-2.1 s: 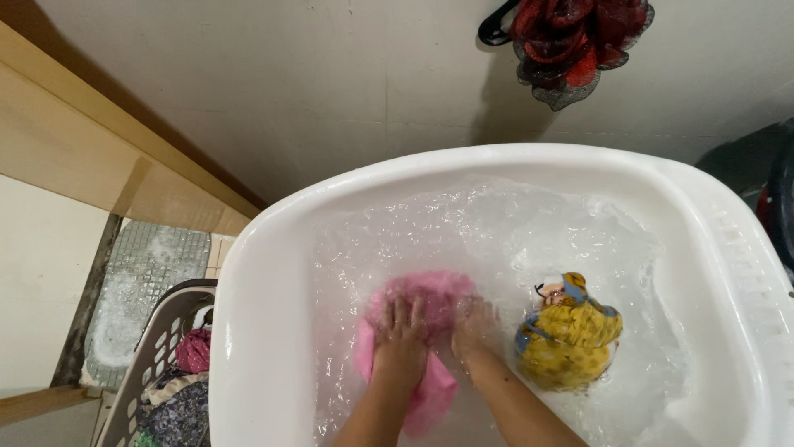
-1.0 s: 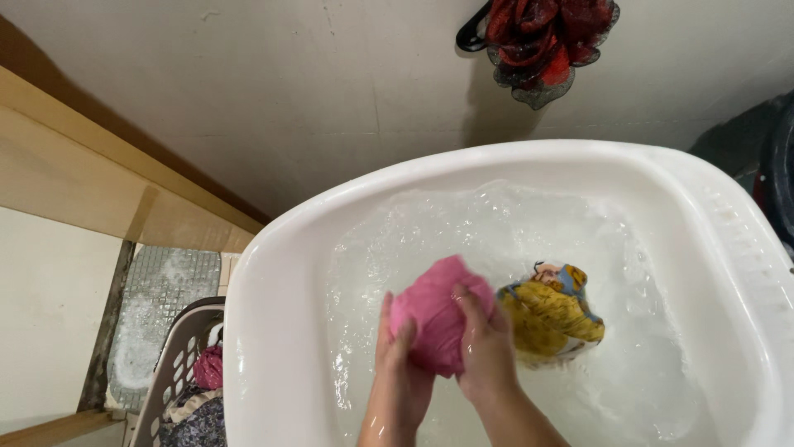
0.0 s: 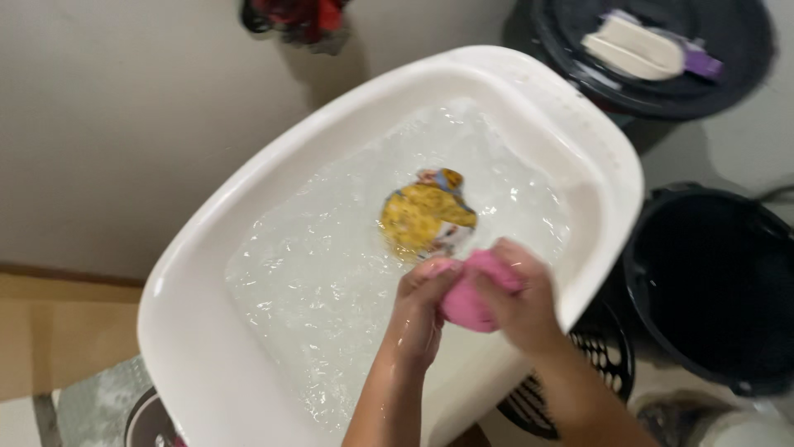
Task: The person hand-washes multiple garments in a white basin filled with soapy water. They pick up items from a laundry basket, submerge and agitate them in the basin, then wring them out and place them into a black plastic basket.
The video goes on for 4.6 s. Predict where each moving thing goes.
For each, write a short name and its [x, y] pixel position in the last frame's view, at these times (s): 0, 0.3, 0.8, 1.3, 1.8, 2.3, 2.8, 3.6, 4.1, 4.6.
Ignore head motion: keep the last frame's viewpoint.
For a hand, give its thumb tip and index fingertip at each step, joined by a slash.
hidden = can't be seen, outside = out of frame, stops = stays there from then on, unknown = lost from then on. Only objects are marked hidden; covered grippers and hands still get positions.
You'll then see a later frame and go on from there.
light pink garment: [478, 292] [635, 377] hidden hidden hidden hidden hidden hidden hidden hidden
yellow and blue patterned garment: [426, 217] [426, 217] [408, 209] [376, 228] [396, 218] [377, 239] [380, 202] [386, 239] [374, 191] [377, 238]
left hand: [456, 262]/[465, 269] [449, 295]/[458, 300] [385, 292]/[398, 301] [332, 236]/[368, 228] [322, 246]/[322, 264] [383, 244]/[359, 238] [309, 210]/[290, 208] [368, 274]/[353, 236] [402, 194]/[333, 194] [379, 222]/[371, 217]
right hand: [476, 274]/[471, 270] [636, 344]/[642, 311] [427, 259]/[432, 218] [377, 216]/[377, 228] [448, 166]/[462, 179] [397, 241]/[401, 217] [427, 135]/[456, 139] [411, 237]/[411, 206] [402, 135]/[386, 126] [379, 156]/[357, 176]

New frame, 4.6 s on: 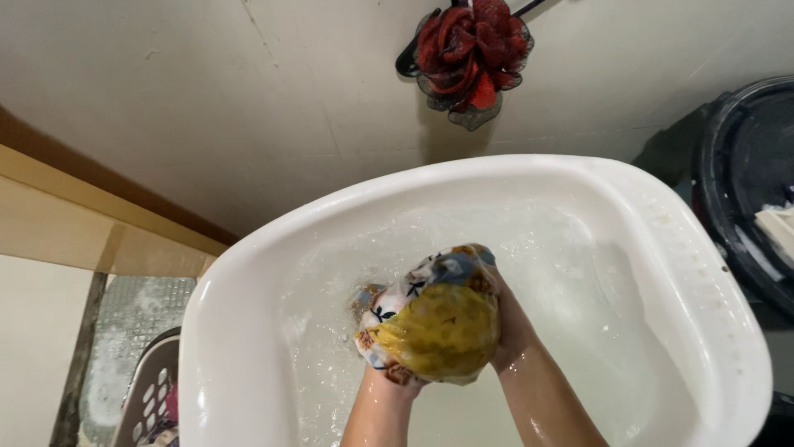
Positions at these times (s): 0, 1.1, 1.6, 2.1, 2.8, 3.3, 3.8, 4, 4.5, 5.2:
yellow and blue patterned garment: [432, 317] [459, 308] [458, 311] [457, 314] [458, 327] outside outside outside hidden hidden
left hand: [446, 321]/[436, 298] [425, 274]/[425, 263] [431, 254]/[419, 255] [433, 269]/[438, 277] [439, 297]/[455, 297] [396, 395]/[414, 408] outside outside outside outside
right hand: [479, 263]/[444, 265] [485, 273]/[475, 272] [496, 271]/[480, 266] [488, 284]/[499, 271] [482, 307]/[488, 313] outside outside outside outside outside

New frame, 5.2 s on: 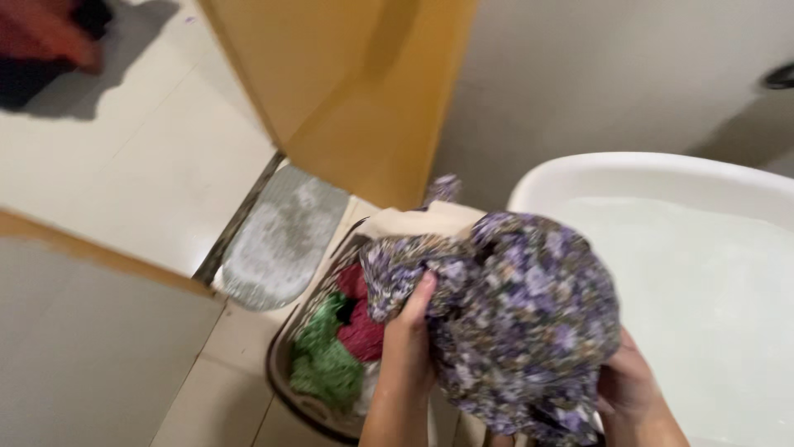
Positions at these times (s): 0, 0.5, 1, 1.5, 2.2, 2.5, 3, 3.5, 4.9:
purple floral garment: [509, 310] [654, 272] [613, 272] [646, 284] [650, 288] [617, 292] [613, 306] [736, 317] outside
left hand: [426, 280]/[445, 267] [657, 310]/[597, 235] [598, 323]/[586, 280] [626, 275]/[606, 266] [669, 309]/[633, 249] [620, 313]/[600, 278] [608, 304]/[593, 277] [737, 258]/[740, 239] outside
right hand: [586, 336]/[562, 300] [738, 326]/[779, 305] [634, 323]/[645, 289] [672, 285]/[657, 282] [635, 326]/[654, 297] [610, 328]/[626, 306] [611, 315]/[627, 301] [744, 333]/[752, 330] outside

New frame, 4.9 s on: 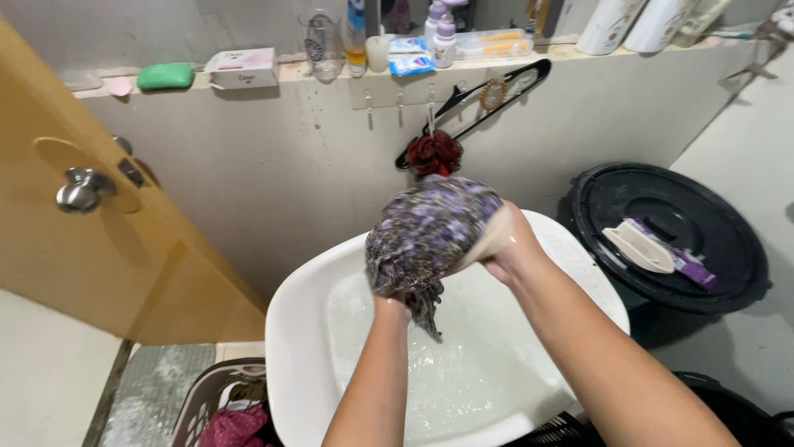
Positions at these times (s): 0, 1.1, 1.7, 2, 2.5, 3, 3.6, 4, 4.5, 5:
purple floral garment: [428, 238] [441, 273] [447, 274] [454, 274] [476, 288] [624, 429] hidden hidden hidden hidden
green patterned garment: hidden outside outside outside outside outside outside outside outside [349, 370]
left hand: [396, 239]/[403, 241] [401, 260]/[403, 256] [433, 246]/[430, 242] [437, 245]/[449, 250] [465, 260]/[478, 268] [464, 328]/[470, 342] outside outside outside [265, 375]/[280, 371]
right hand: [477, 209]/[464, 205] [464, 245]/[452, 247] [459, 250]/[464, 247] [464, 253]/[458, 253] [488, 264]/[482, 267] [625, 415]/[664, 408] outside outside outside [417, 334]/[412, 333]

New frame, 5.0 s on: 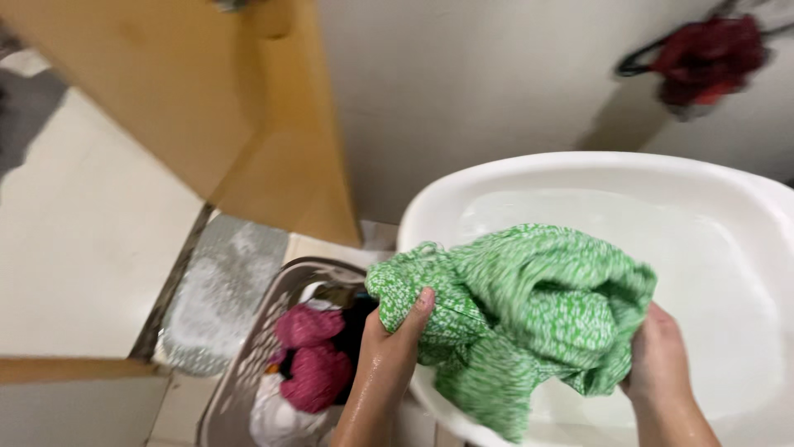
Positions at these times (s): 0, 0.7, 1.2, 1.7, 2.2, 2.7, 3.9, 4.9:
green patterned garment: [521, 317] [553, 249] [554, 269] [584, 268] [528, 290] [610, 286] [582, 229] [595, 242]
left hand: [426, 295]/[433, 294] [557, 309]/[551, 256] [542, 289]/[534, 270] [595, 300]/[573, 233] [534, 317]/[510, 285] [661, 356]/[592, 264] [649, 215]/[646, 233] [774, 191]/[738, 193]
right hand: [629, 295]/[603, 291] [574, 316]/[583, 270] [577, 308]/[580, 293] [629, 305]/[641, 254] [573, 357]/[562, 322] [747, 249]/[731, 264] [704, 194]/[668, 193] outside/[723, 208]

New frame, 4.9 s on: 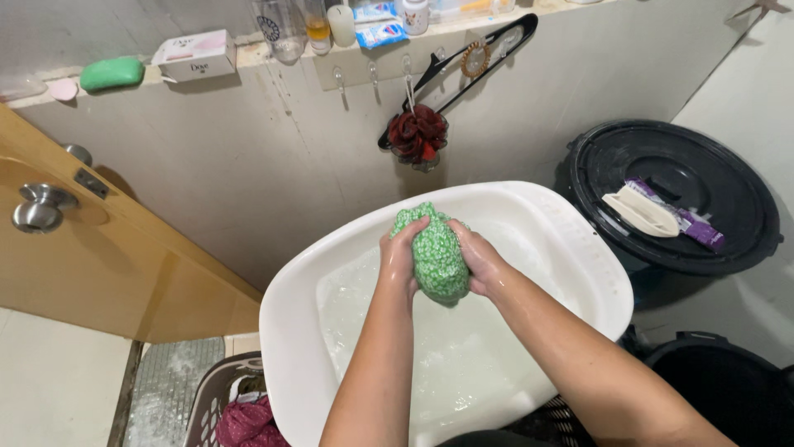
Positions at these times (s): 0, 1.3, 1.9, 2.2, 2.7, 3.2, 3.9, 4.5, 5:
green patterned garment: [435, 255] [573, 318] [529, 444] [529, 444] hidden hidden hidden hidden hidden
dark pink polka-dot garment: [243, 420] [243, 420] [243, 420] [243, 420] [243, 420] [216, 408] [314, 282] [399, 231] [399, 231]
dark pink polka-dot garment: [268, 440] [268, 440] [268, 440] [268, 440] [268, 440] [247, 445] [332, 316] [385, 306] [393, 292]
left hand: [424, 218]/[426, 218] [519, 286]/[520, 289] [441, 289]/[453, 304] [253, 336]/[271, 340] outside outside [304, 323]/[318, 315] [378, 289]/[377, 293] [337, 300]/[339, 306]
right hand: [446, 218]/[427, 229] [635, 301]/[627, 301] [577, 322]/[581, 323] [353, 313]/[357, 313] outside/[233, 435] [261, 423]/[252, 418] [342, 346]/[364, 295] [390, 322]/[395, 301] [442, 277]/[433, 273]

